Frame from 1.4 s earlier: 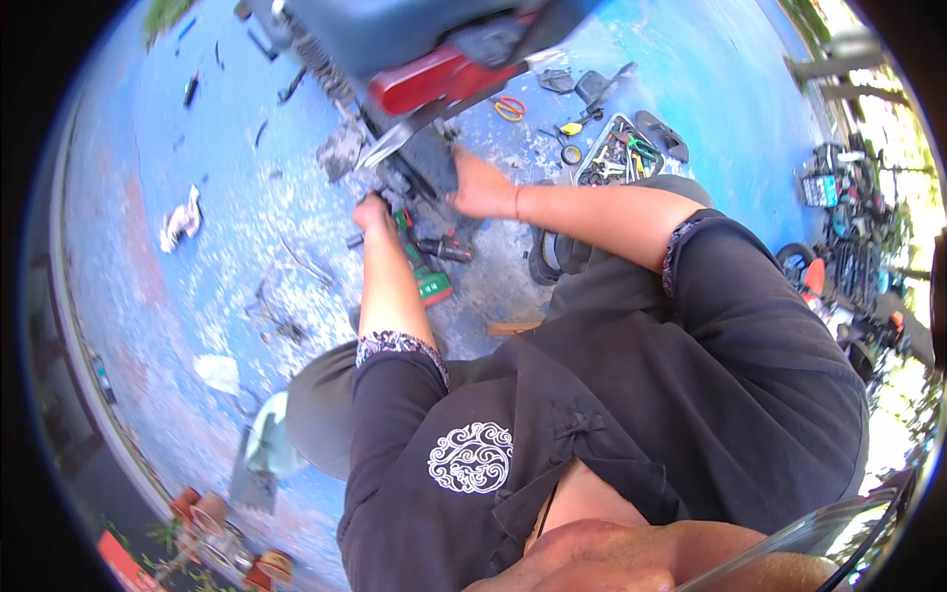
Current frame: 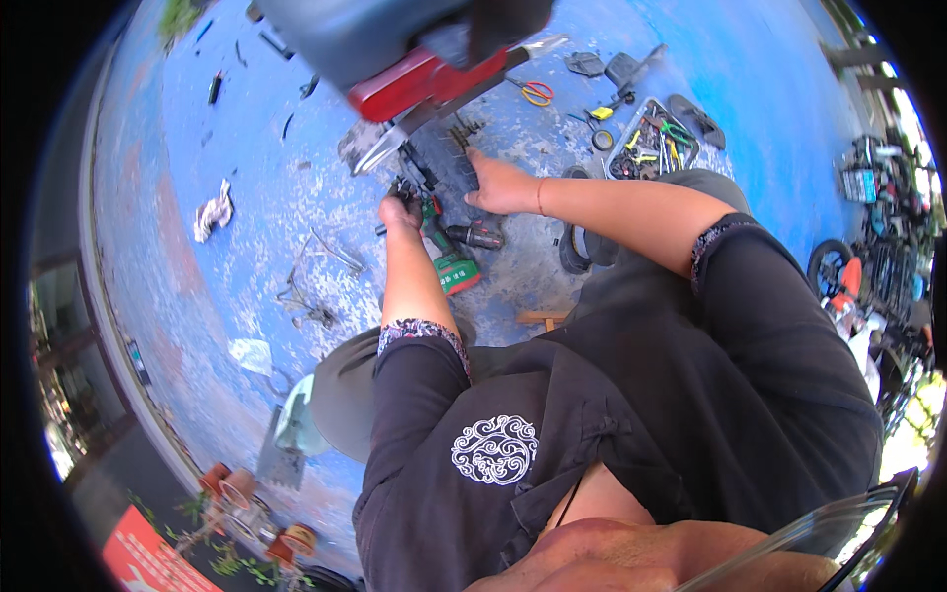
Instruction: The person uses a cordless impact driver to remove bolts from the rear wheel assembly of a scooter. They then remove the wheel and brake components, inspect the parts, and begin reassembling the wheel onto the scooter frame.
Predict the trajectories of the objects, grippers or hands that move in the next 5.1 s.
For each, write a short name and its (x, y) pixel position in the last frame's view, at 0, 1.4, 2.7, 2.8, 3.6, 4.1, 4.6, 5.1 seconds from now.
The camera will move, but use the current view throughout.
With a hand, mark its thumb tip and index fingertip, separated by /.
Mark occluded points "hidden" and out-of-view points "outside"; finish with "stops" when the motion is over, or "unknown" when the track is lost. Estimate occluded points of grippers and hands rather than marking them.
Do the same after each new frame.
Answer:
scooter rear wheel with hub and brake assembly: (441, 160) (445, 147) (453, 146) stops
left hand: (393, 185)/(398, 176) (393, 172)/(403, 187) (398, 168)/(409, 186) (399, 168)/(409, 187) (392, 175)/(404, 191) (396, 172)/(406, 191) (404, 168)/(416, 178) (402, 165)/(415, 181)
right hand: (468, 198)/(473, 153) (464, 185)/(477, 149) (473, 179)/(480, 142) (474, 179)/(480, 142) (476, 177)/(483, 143) (473, 178)/(480, 142) (480, 167)/(484, 130) (485, 164)/(488, 124)

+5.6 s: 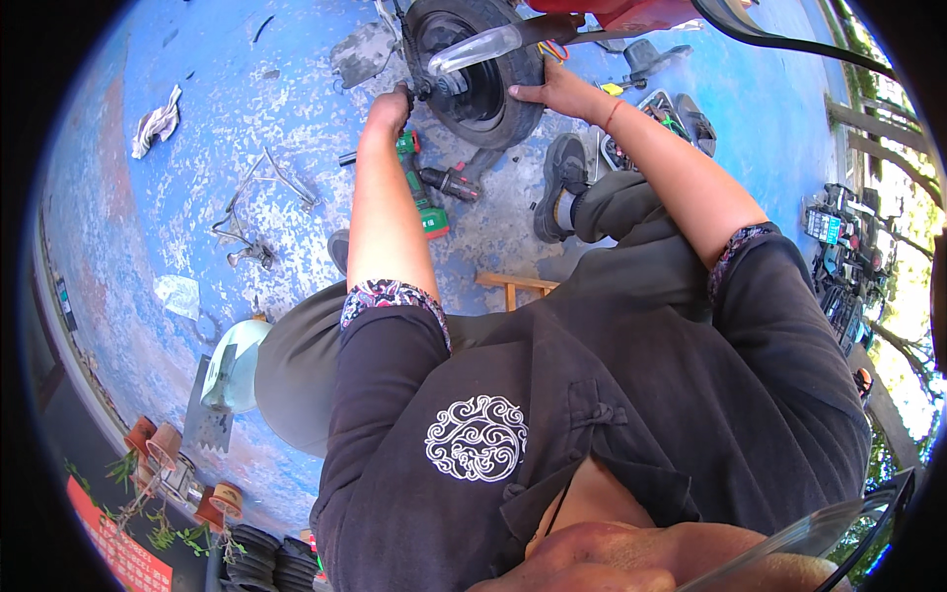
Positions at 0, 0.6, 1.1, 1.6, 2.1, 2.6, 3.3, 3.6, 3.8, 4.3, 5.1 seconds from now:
green cordless impact driver: (419, 185) (419, 185) (419, 185) (419, 185) (419, 185) (392, 172) (396, 222) (398, 212) (383, 209) (372, 203) (355, 187)
left hand: (405, 82)/(409, 105) (404, 84)/(404, 103) (408, 88)/(409, 107) (410, 84)/(416, 103) (395, 113)/(392, 127) (421, 169)/(386, 178) (358, 167)/(371, 173) (366, 156)/(384, 164) (360, 150)/(376, 159) (369, 150)/(376, 161) (368, 149)/(367, 153)

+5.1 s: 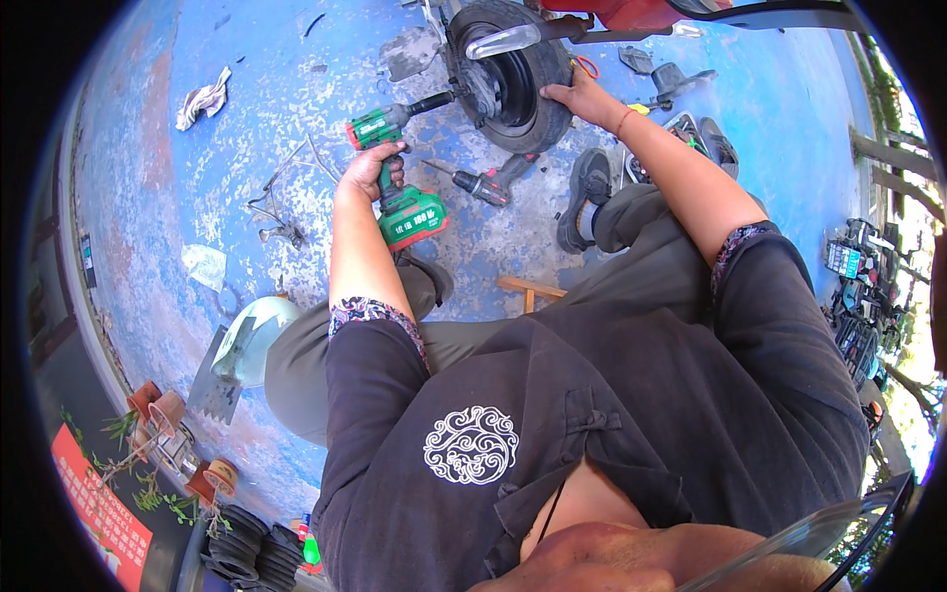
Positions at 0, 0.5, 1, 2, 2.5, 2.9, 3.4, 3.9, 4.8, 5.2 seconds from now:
scooter rear wheel with hub and brake assembly: (507, 75) (509, 76) (505, 77) (507, 78) (496, 77) (511, 79) (507, 80) (514, 77) (498, 93) (497, 91)
green cordless impact driver: (391, 167) (398, 160) (398, 159) (407, 159) (382, 181) (439, 158) (433, 134) stops
left hand: (404, 144)/(403, 149) (405, 136)/(404, 145) (410, 136)/(407, 142) (409, 138)/(416, 142) (392, 157)/(386, 164) (441, 161)/(432, 164) (463, 93)/(452, 87) (467, 94)/(452, 89) (445, 95)/(443, 108) (441, 92)/(446, 101)
right hand: (542, 89)/(561, 77) (538, 90)/(558, 77) (537, 90)/(557, 77) (536, 90)/(557, 78) (535, 89)/(562, 76) (544, 91)/(555, 80) (558, 72)/(552, 72) (549, 69)/(541, 71) (535, 91)/(528, 84) (538, 92)/(526, 88)

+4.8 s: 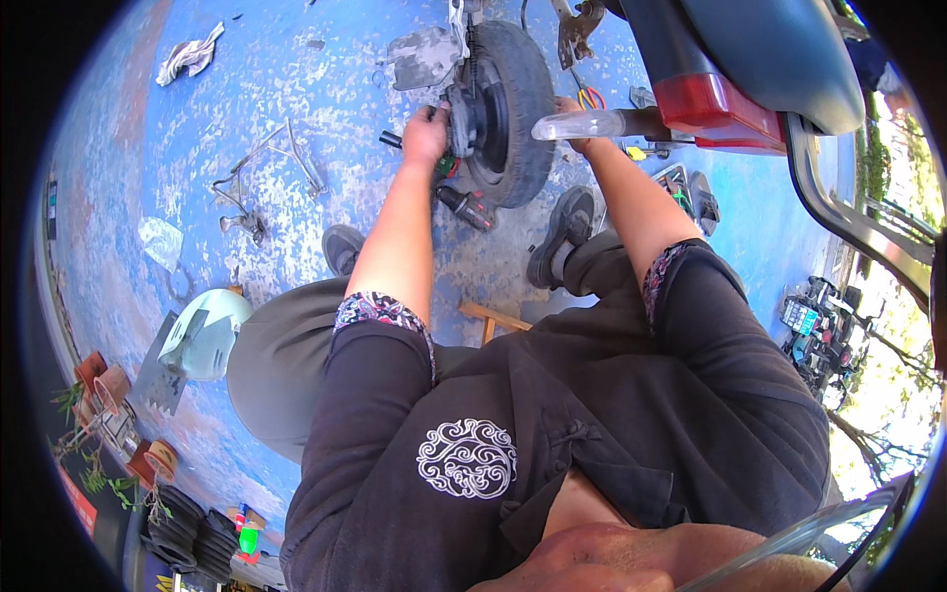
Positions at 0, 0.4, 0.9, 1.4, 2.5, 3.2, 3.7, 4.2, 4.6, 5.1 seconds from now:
scooter rear wheel with hub and brake assembly: (503, 112) (503, 110) (501, 113) (498, 111) (477, 119) (488, 109) (489, 112) (490, 111) (492, 111) (523, 113)
left hand: (448, 104)/(441, 116) (445, 99)/(447, 109) (445, 110)/(442, 113) (441, 108)/(440, 117) (433, 116)/(439, 119) (414, 110)/(430, 120) (415, 108)/(431, 116) (433, 113)/(435, 118) (435, 106)/(431, 119) (448, 90)/(451, 106)
right hand: (541, 118)/(535, 108) (544, 120)/(533, 112) (539, 105)/(526, 107) (541, 109)/(535, 115) (541, 112)/(536, 106) (540, 96)/(529, 96) (531, 100)/(525, 101) (530, 101)/(526, 100) (535, 93)/(532, 92) (567, 85)/(554, 92)

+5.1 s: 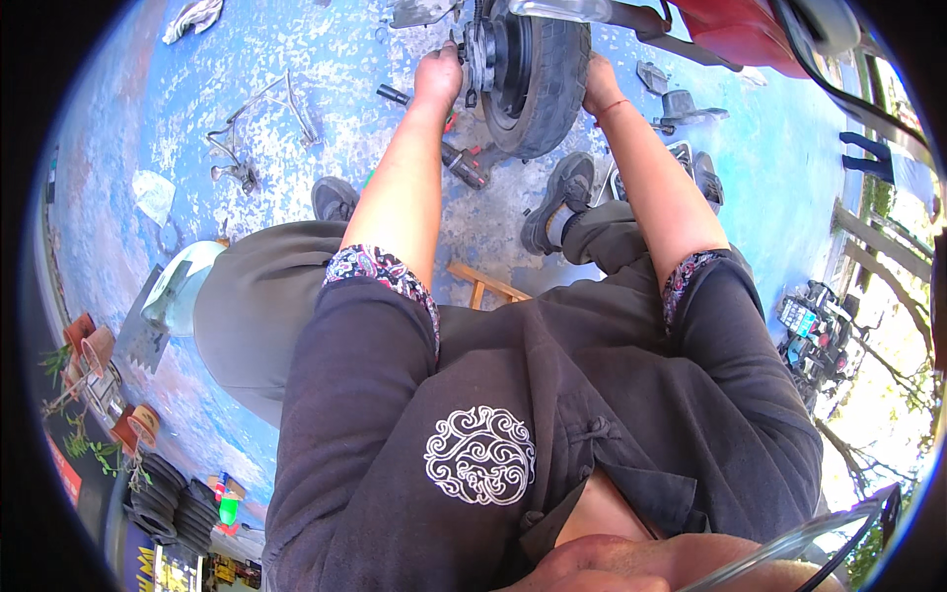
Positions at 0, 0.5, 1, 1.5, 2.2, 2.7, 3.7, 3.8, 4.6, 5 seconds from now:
scooter rear wheel with hub and brake assembly: (530, 71) (537, 53) (547, 40) (551, 30) (542, 17) (545, 19) (559, 31) stops
left hand: (455, 42)/(457, 59) (449, 19)/(457, 37) (455, 8)/(452, 14) (460, 20)/(459, 16) (467, 22)/(454, 13) (471, 20)/(459, 12) (470, 19)/(462, 12) (470, 18)/(462, 11) (460, 11)/(462, 13) (475, 23)/(462, 2)
right hand: (577, 48)/(563, 55) (590, 31)/(580, 29) (595, 21)/(583, 18) (586, 29)/(582, 14) (600, 35)/(597, 23) (596, 43)/(590, 28) (598, 36)/(598, 15) (599, 35)/(598, 14) stops

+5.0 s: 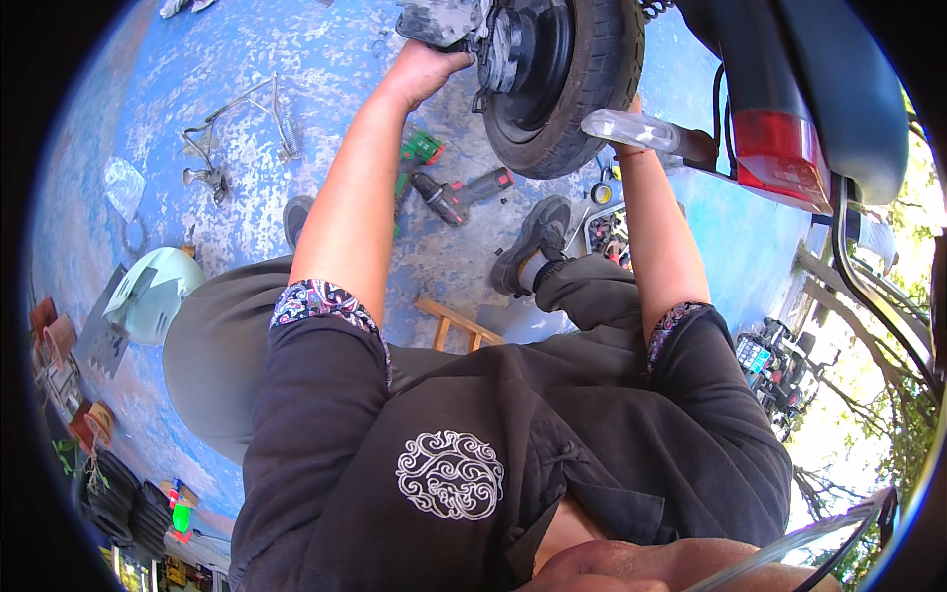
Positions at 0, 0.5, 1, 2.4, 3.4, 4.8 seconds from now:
left hand: (476, 59)/(465, 32) (477, 57)/(465, 30) (474, 55)/(467, 33) (476, 53)/(468, 60) (453, 34)/(448, 46) (454, 34)/(453, 43)
right hand: (600, 78)/(600, 57) (605, 74)/(599, 58) (609, 71)/(601, 57) (598, 81)/(594, 65) (619, 76)/(602, 62) (613, 71)/(598, 57)

